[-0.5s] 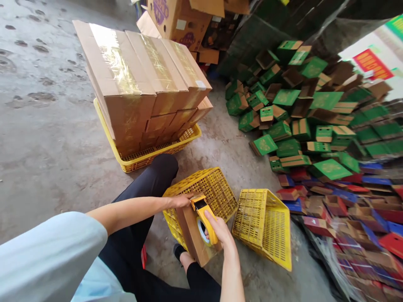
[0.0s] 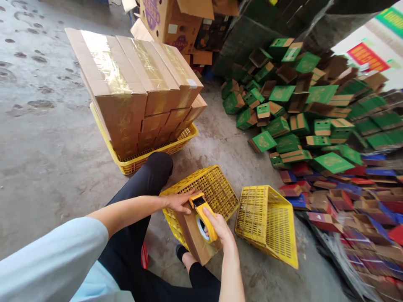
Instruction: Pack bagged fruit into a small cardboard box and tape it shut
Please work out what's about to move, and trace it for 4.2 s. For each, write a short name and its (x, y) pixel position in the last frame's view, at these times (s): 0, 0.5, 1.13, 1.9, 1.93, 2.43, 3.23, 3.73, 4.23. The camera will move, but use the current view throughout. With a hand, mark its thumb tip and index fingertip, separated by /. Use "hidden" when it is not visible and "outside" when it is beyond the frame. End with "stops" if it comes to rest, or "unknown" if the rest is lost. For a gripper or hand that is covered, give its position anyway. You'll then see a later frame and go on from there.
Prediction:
small brown cardboard box: (196, 230) (197, 231) (199, 236) (200, 235) (200, 234) (201, 238) (200, 238) (200, 238) (202, 240)
yellow tape dispenser: (205, 217) (206, 219) (208, 228) (213, 235) (212, 234) (210, 236) (212, 242) (212, 246) (216, 255)
left hand: (190, 215)/(199, 195) (191, 214)/(198, 194) (188, 225)/(202, 203) (188, 226)/(201, 204) (188, 226)/(201, 203) (187, 233)/(205, 213) (186, 236)/(205, 215) (185, 238)/(205, 219) (186, 240)/(206, 220)
right hand: (203, 208)/(204, 220) (204, 210)/(205, 222) (206, 217)/(205, 227) (211, 225)/(209, 239) (211, 225)/(209, 238) (210, 227)/(208, 240) (212, 233)/(210, 247) (211, 234)/(208, 250) (216, 242)/(212, 258)

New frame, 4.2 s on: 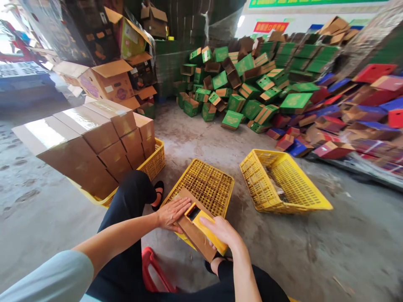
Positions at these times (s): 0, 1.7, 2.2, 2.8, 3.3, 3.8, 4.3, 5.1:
small brown cardboard box: (195, 225) (192, 228) (191, 211) (190, 208) (192, 209) (194, 211) (195, 212) (195, 215)
yellow tape dispenser: (207, 228) (215, 243) (206, 222) (209, 221) (216, 235) (218, 240) (222, 246) (221, 250)
left hand: (181, 235)/(190, 204) (185, 244)/(197, 213) (182, 218)/(193, 200) (188, 225)/(198, 198) (188, 224)/(199, 198) (191, 237)/(205, 209) (194, 242)/(209, 214) (196, 247)/(211, 222)
right hand: (200, 216)/(204, 234) (210, 229)/(215, 248) (205, 212)/(207, 228) (205, 209)/(207, 226) (214, 224)/(217, 241) (214, 228)/(218, 246) (219, 233)/(221, 252) (220, 239)/(220, 255)

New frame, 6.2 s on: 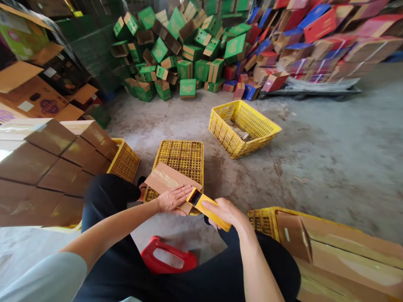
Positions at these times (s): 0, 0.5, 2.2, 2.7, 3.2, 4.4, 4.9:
small brown cardboard box: (173, 188) (174, 184) (179, 186) (175, 184) hidden (149, 190) (152, 186)
yellow tape dispenser: (209, 210) (215, 217) (215, 217) (211, 214) (207, 217) (176, 188) (185, 205)
left hand: (186, 215)/(193, 191) (183, 210)/(194, 192) (165, 168)/(161, 161) (160, 165)/(158, 171) unknown
right hand: (203, 200)/(210, 216) (210, 209)/(216, 220) (207, 207)/(213, 217) (204, 205)/(213, 222) (194, 207)/(214, 221) (167, 175)/(182, 194) (174, 189)/(190, 209)

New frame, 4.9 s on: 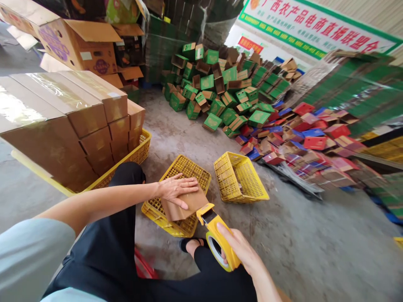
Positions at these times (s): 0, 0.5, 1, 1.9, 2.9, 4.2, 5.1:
small brown cardboard box: (184, 202) (187, 205) (187, 205) (187, 209) (190, 209) (193, 204) (194, 210)
yellow tape dispenser: (219, 237) (226, 243) (225, 246) (230, 254) (218, 267) hidden (201, 248)
left hand: (188, 210)/(201, 189) (188, 211)/(202, 194) (188, 212)/(202, 197) (189, 213)/(204, 196) (189, 214)/(203, 198) (186, 227)/(205, 213) (201, 201)/(200, 183)
right hand: (216, 221)/(218, 241) (223, 226)/(225, 246) (222, 227)/(224, 248) (230, 232)/(228, 254) (220, 251)/(211, 268) unknown

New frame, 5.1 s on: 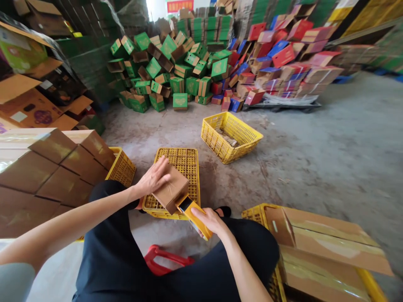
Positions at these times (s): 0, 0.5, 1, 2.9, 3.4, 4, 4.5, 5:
small brown cardboard box: (171, 188) (163, 191) (171, 202) (169, 201) (170, 200) (170, 201) (170, 200) (173, 199)
yellow tape dispenser: (195, 216) (196, 217) (190, 206) hidden (188, 202) (188, 202) (195, 206) (197, 208)
left hand: (170, 176)/(169, 162) (157, 171)/(161, 184) (154, 179)/(164, 190) (160, 218)/(166, 193) (161, 215)/(167, 191) (166, 217)/(172, 192) (166, 216)/(173, 192) (175, 217)/(182, 198)
right hand: (192, 207)/(195, 220) (190, 208)/(195, 219) (181, 196)/(191, 208) unknown

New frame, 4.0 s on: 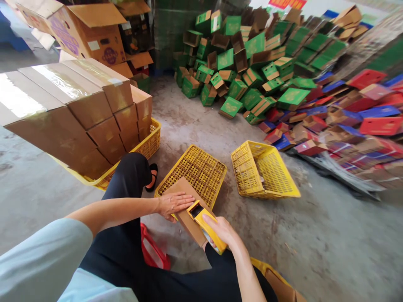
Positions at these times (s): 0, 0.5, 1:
yellow tape dispenser: (208, 226) (214, 236) (215, 240)
left hand: (178, 222)/(194, 204) (178, 222)/(194, 204) (185, 229)/(200, 215)
right hand: (203, 214)/(207, 229) (211, 225)/(215, 242) (212, 225)/(215, 244)

